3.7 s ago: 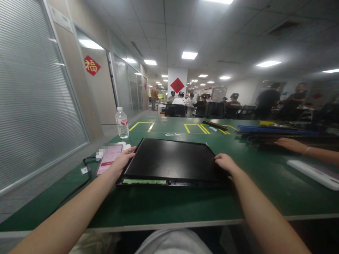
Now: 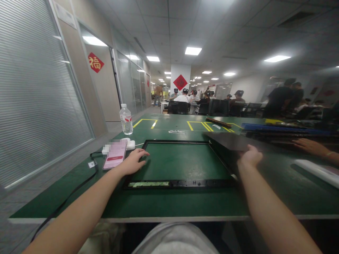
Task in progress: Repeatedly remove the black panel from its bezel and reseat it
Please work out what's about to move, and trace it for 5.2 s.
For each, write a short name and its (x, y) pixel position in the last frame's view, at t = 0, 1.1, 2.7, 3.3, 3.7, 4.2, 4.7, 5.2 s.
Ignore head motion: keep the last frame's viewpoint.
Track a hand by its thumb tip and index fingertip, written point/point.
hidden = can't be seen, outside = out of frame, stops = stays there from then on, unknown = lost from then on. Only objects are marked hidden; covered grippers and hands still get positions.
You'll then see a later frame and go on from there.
black flat display panel: (237, 143) (232, 144) hidden (182, 145) (173, 147) (174, 149) stops
left hand: (147, 162)/(149, 157) (147, 164)/(150, 158) (143, 144)/(146, 144) (139, 144)/(140, 141) (134, 143)/(136, 138) (139, 147)/(140, 143) (140, 147)/(140, 144) (142, 149)/(144, 144)
right hand: (248, 145)/(252, 146) (241, 151)/(244, 148) unknown

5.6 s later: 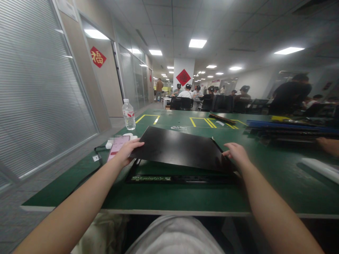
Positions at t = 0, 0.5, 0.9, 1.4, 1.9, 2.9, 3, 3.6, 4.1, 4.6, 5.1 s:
black flat display panel: (178, 147) (180, 149) (181, 149) (181, 151) (181, 151) (181, 153) (181, 152) (182, 152) (182, 152) (181, 154) (181, 155)
left hand: (146, 144)/(147, 141) (147, 147)/(149, 143) (148, 147)/(150, 143) (149, 150)/(150, 147) (150, 151)/(150, 149) (149, 152)/(150, 146) (149, 152)/(150, 146) (149, 152)/(150, 146) (151, 149)/(151, 144) (151, 153)/(149, 151) (150, 157)/(148, 153)

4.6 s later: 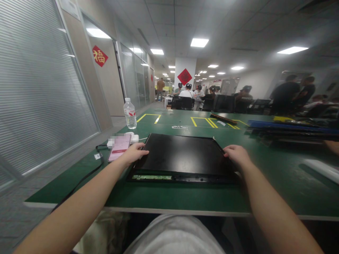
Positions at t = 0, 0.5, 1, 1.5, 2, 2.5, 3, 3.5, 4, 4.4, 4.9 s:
left hand: (151, 153)/(150, 150) (151, 156)/(149, 152) (150, 156)/(148, 152) (152, 158)/(150, 149) (151, 168)/(156, 155) (146, 175)/(158, 156) (147, 173)/(159, 157) (152, 161)/(153, 152) (145, 153)/(147, 150) (141, 153)/(147, 149) (141, 153)/(147, 148)
right hand: (225, 150)/(223, 152) (225, 150)/(223, 151) (225, 150)/(223, 151) (225, 151)/(223, 151) (220, 154)/(213, 146) (218, 156)/(212, 151) (218, 155)/(212, 151) (219, 153)/(214, 150) (224, 156)/(220, 155) (226, 159)/(220, 155) (227, 159)/(221, 155)

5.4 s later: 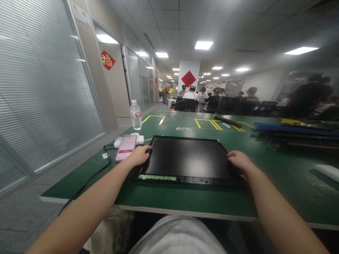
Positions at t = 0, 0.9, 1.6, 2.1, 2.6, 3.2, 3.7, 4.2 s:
black flat display panel: (186, 156) (187, 154) (186, 153) (186, 152) (186, 155) (186, 154) (189, 148) (191, 142)
left hand: (147, 153)/(153, 149) (151, 149)/(152, 142) (152, 146)/(150, 140) (156, 147)/(155, 144) (154, 148)/(154, 151) (159, 149)/(156, 148) (158, 145)/(156, 142) (150, 137)/(149, 138)
right hand: (230, 160)/(226, 158) (229, 158)/(227, 157) (229, 158)/(227, 158) (229, 159)/(227, 158) (229, 158)/(226, 157) (228, 158)/(226, 157) (226, 151)/(226, 154) (234, 140)/(227, 139)

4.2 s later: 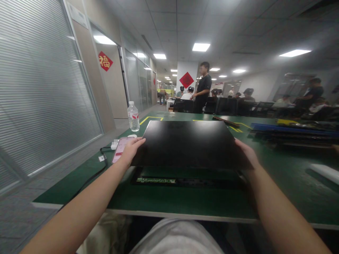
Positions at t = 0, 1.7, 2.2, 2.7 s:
black flat display panel: (189, 143) (243, 144) (242, 145) (238, 145)
left hand: (147, 139)/(147, 140) (154, 157)/(154, 153) stops
right hand: (232, 141)/(224, 140) (259, 147)/(266, 148) (255, 151)/(262, 149) (252, 153)/(258, 150)

